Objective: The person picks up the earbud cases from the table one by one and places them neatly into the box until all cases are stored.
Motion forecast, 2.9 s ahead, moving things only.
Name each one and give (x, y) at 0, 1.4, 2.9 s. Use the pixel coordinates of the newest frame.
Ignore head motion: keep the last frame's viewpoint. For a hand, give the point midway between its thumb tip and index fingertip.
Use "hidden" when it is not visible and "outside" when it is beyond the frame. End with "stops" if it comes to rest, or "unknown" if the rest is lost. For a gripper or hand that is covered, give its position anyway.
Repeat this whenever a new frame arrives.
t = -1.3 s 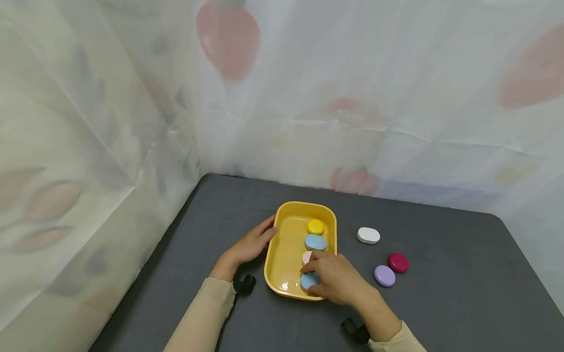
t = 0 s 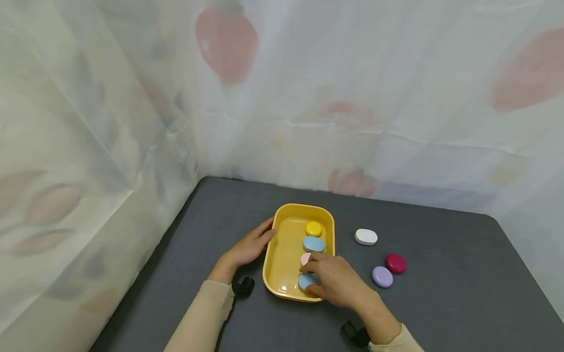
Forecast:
right hand: (296, 284) (309, 270) (330, 267)

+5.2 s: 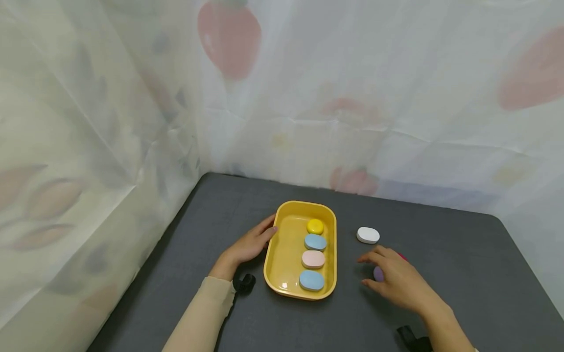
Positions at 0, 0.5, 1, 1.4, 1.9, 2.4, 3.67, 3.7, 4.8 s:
purple round earbud case: (380, 274) (380, 274) (380, 274) (384, 275) (384, 276) (383, 277) (371, 262) (371, 262) (358, 255)
right hand: (355, 274) (363, 276) (368, 278) (371, 279) (373, 281) (372, 282) (362, 265) (362, 265) (351, 259)

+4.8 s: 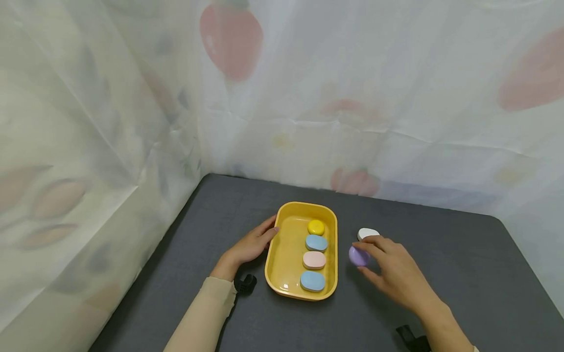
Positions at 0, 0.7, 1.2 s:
purple round earbud case: (359, 255) (345, 257) (332, 260)
right hand: (352, 260) (336, 261) (323, 265)

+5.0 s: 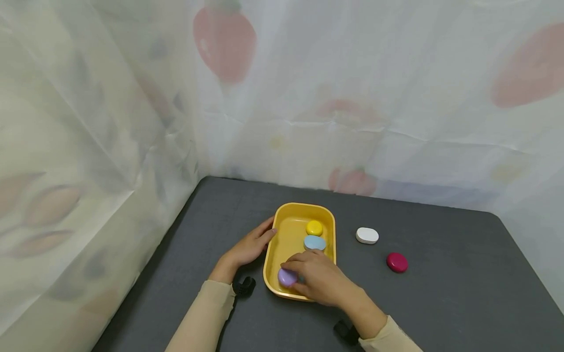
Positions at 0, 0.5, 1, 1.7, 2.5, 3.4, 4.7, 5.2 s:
right hand: (279, 279) (276, 280) (276, 280) (274, 280) (279, 275) (290, 266) (304, 258) (312, 252)

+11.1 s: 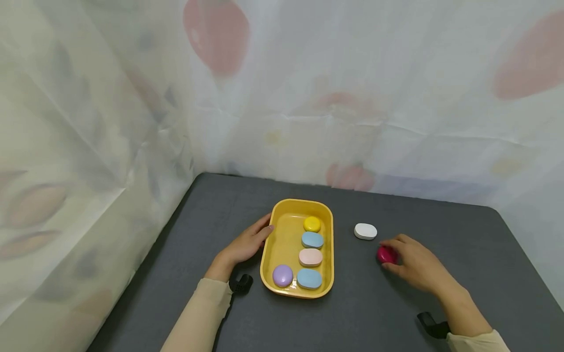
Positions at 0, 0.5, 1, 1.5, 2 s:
crimson round earbud case: (386, 255) (378, 253) (371, 250) (363, 247) (355, 246)
right hand: (377, 256) (369, 254) (361, 253) (353, 250) (345, 249)

